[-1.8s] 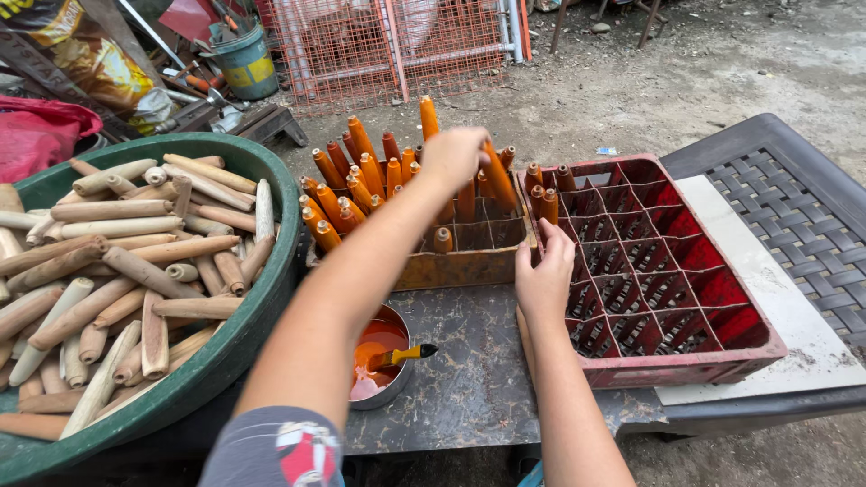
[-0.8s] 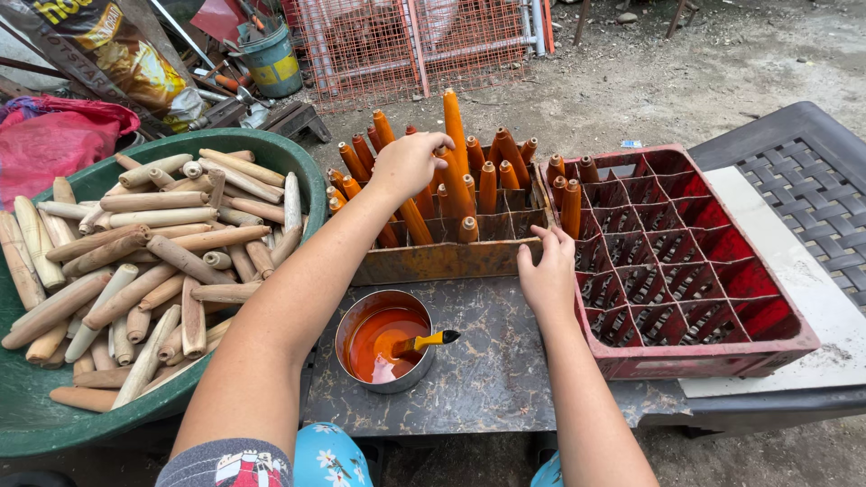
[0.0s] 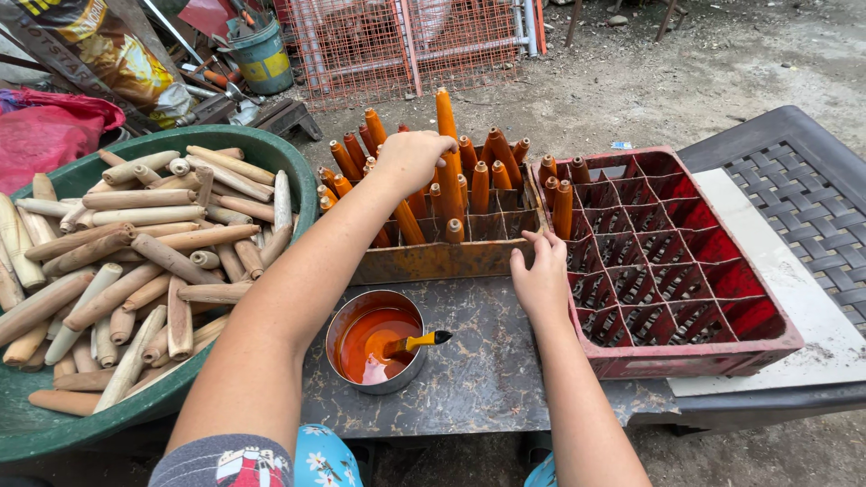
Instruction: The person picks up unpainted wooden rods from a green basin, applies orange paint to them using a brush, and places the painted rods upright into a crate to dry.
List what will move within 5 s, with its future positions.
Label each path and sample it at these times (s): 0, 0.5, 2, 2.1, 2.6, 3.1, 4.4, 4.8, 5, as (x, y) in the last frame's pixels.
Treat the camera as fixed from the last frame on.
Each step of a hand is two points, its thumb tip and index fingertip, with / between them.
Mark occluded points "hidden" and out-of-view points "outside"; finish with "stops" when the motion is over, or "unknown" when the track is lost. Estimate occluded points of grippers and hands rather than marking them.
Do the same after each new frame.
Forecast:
pale thick wooden rod: hidden hidden hidden hidden (196, 253) (196, 253) (150, 278) (173, 257) (184, 255)
brown slender wooden rod: hidden hidden hidden hidden hidden hidden hidden (101, 369) (68, 349)
long orange painted rod: (451, 192) (446, 186) (407, 194) (407, 194) (407, 194) (407, 194) hidden hidden hidden
left hand: (434, 158)/(449, 152) (437, 152)/(434, 141) (333, 146)/(337, 124) (267, 164)/(274, 144) (193, 284)/(193, 267) (48, 319)/(53, 308) (93, 372)/(97, 360) (85, 371)/(85, 353) (40, 329)/(32, 306)
right hand: (516, 252)/(527, 233) (511, 253)/(522, 236) (452, 278)/(456, 266) (430, 293)/(436, 278) (425, 305)/(431, 294) (348, 320)/(342, 309) (55, 255)/(68, 254) (90, 212)/(61, 218) (119, 213)/(97, 222)

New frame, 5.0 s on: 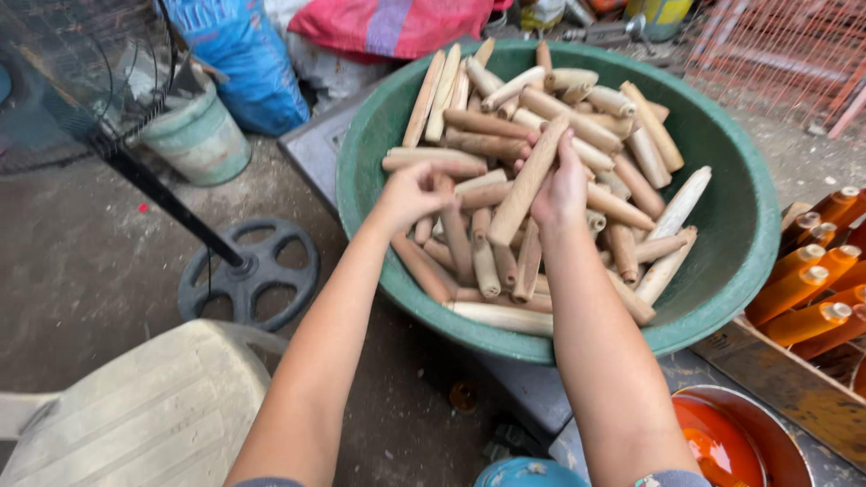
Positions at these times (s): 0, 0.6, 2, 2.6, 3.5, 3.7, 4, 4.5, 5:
pale thick wooden rod: (529, 180) (510, 219) (540, 223) (526, 237) (535, 224) (534, 223) (524, 235) (527, 249) (658, 283)
brown slender wooden rod: (455, 230) (465, 206) (534, 191) (490, 247) (498, 228) (497, 231) (491, 232) (508, 223) (629, 264)
smooth orange-tan wooden rod: (421, 271) (421, 271) (439, 254) (501, 192) (545, 167) (550, 168) (554, 175) (562, 187) (729, 234)
grayish-pink wooden rod: hidden hidden (447, 260) (447, 260) (447, 260) (447, 260) (463, 259) (513, 194) (683, 223)
left hand: (453, 200)/(455, 174) (433, 141)/(454, 123) (416, 250)/(424, 225) (537, 132)/(508, 137) (438, 250)/(423, 247) (426, 266)/(410, 256) (424, 248)/(413, 229) (533, 125)/(511, 128) (602, 122)/(607, 132)
right hand: (573, 134)/(545, 128) (532, 166)/(501, 167) (547, 168)/(539, 167) (532, 168)/(500, 163) (551, 159)/(540, 157) (550, 157)/(534, 155) (550, 162)/(529, 155) (570, 182)/(537, 144) (729, 204)/(654, 161)

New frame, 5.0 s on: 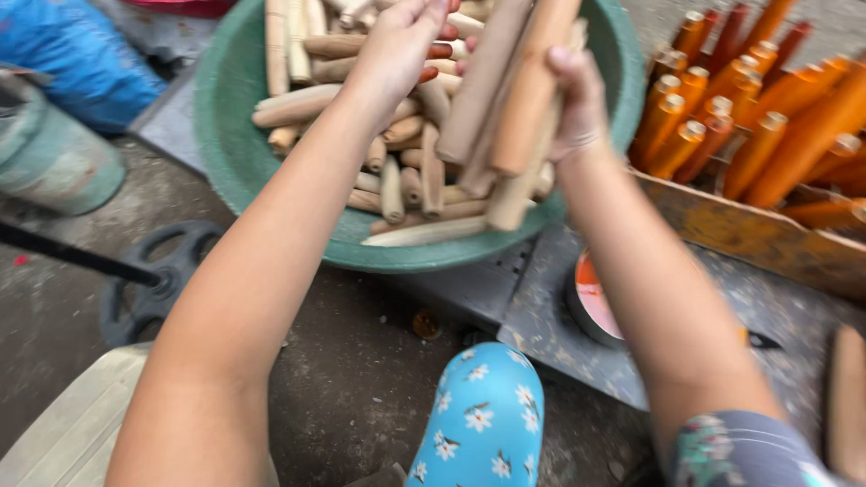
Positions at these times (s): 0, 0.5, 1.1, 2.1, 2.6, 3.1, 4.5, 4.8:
yellow-handled paintbrush: (744, 337) (744, 337) (744, 337) (744, 337) (690, 317) (691, 286) (685, 285) (710, 271)
pale thick wooden rod: (528, 162) outside (819, 385) outside stops
brown slender wooden rod: (487, 149) outside hidden hidden outside stops
smooth orange-tan wooden rod: (533, 78) outside (819, 333) outside (671, 245) (649, 267) (639, 269) (641, 273)
grayish-pink wooden rod: (483, 78) outside hidden outside stops
left hand: (439, 1)/(454, 14) outside (817, 386)/(808, 328) outside (681, 260)/(678, 212) (658, 256)/(654, 232) (624, 248)/(628, 231) (621, 248)/(629, 228)
right hand: (558, 54)/(491, 30) outside (835, 337)/outside outside (745, 334)/(757, 324) (709, 303)/(709, 293) (717, 290)/(714, 286) (782, 284)/(757, 278)

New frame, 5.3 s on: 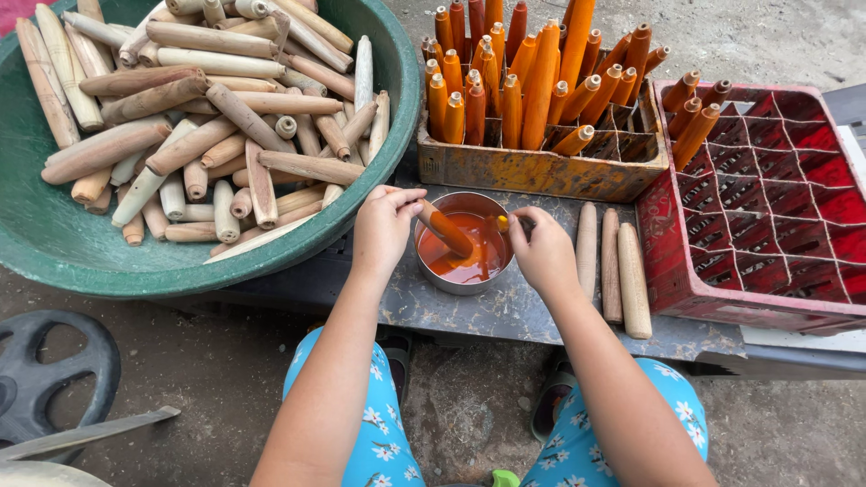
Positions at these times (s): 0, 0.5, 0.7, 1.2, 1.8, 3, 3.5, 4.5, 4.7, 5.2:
yellow-handled paintbrush: (502, 222) (517, 208) (509, 211) (503, 220) (500, 238) (516, 214) (504, 234) (508, 228) (505, 238) (520, 216)
left hand: (421, 205)/(423, 192) (425, 205)/(423, 177) (425, 205)/(425, 179) (425, 201)/(423, 182) (421, 203)/(423, 187) (428, 203)/(435, 171) (425, 201)/(432, 177) (427, 200)/(424, 189) (425, 201)/(436, 178) (427, 205)/(420, 147)
right hand: (511, 221)/(514, 219) (557, 200)/(542, 201) (551, 206)/(536, 207) (534, 212)/(523, 213) (518, 230)/(512, 231) (562, 206)/(546, 207) (535, 218)/(525, 221) (521, 223)/(525, 222) (512, 231)/(517, 229) (561, 211)/(548, 212)

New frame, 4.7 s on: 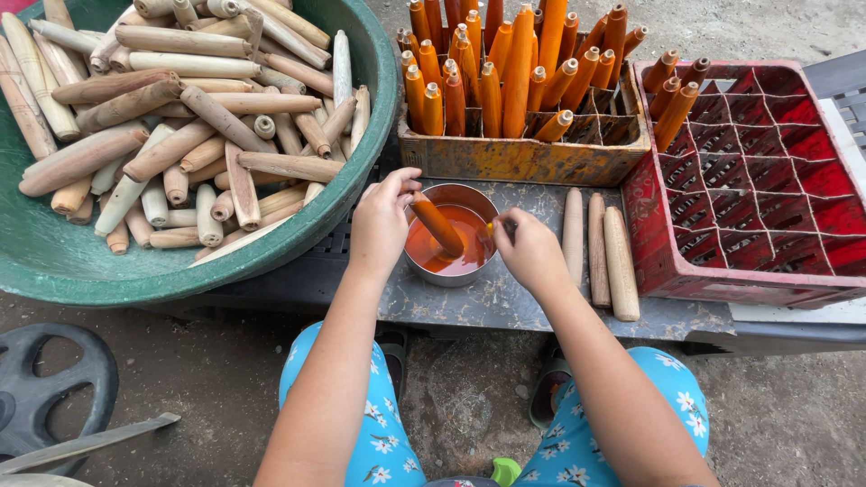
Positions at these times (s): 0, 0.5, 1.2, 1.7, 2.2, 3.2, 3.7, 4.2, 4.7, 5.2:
yellow-handled paintbrush: (489, 229) (502, 206) (494, 209) (490, 231) (497, 234) (506, 206) (498, 215) (517, 207) (508, 209) (490, 226)
left hand: (405, 195)/(415, 171) (408, 200)/(397, 141) (414, 201)/(389, 135) (411, 201)/(380, 134) (405, 203)/(379, 144) (426, 202)/(386, 137) (424, 202)/(379, 141) (429, 206)/(380, 147) (428, 205)/(387, 146) (427, 211)/(406, 158)
right hand: (496, 222)/(500, 220) (542, 199)/(529, 200) (533, 201)/(521, 204) (516, 215)/(512, 220) (507, 219)/(512, 219) (551, 196)/(536, 199) (532, 203)/(521, 207) (561, 198)/(548, 201) (554, 199)/(539, 202) (516, 212)/(511, 215)

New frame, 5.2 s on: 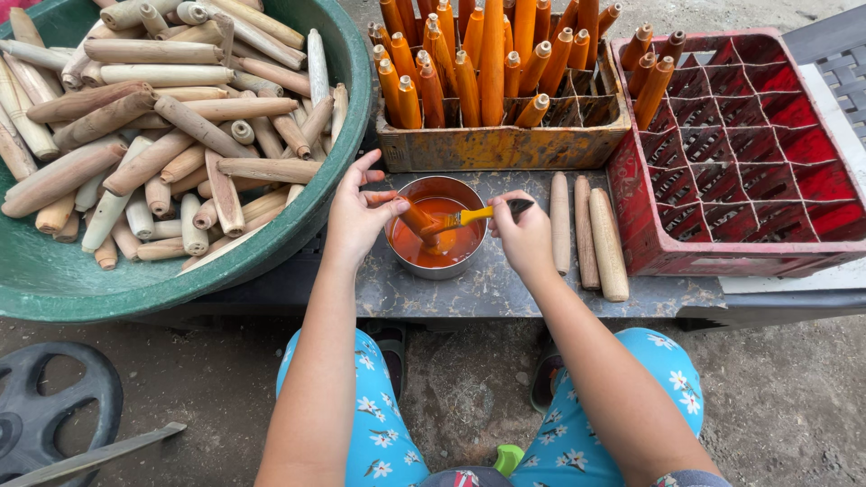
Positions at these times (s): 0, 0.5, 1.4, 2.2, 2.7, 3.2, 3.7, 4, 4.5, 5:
yellow-handled paintbrush: (471, 216) (477, 211) (472, 218) (471, 234) (489, 231) (503, 234) hidden hidden hidden hidden
smooth orange-tan wooden rod: (419, 223) (412, 223) (414, 224) (408, 221) (396, 211) (532, 105) (634, 30) (606, 51) (598, 63) (598, 63)
left hand: (405, 206)/(380, 154) (388, 201)/(383, 167) (391, 200)/(387, 160) (392, 189)/(386, 183) (372, 188)/(366, 180) (542, 66)/(537, 56) outside (619, 3)/(621, 5) (619, 107)/(621, 109) (579, 209)/(561, 201)
right hand: (495, 201)/(491, 205) (497, 198)/(496, 200) (488, 206)/(486, 210) (479, 229)/(481, 223) (498, 227)/(498, 220) (494, 241)/(496, 233) (494, 240)/(496, 229) (486, 242)/(488, 238) (483, 227)/(485, 217) (477, 229)/(478, 212)

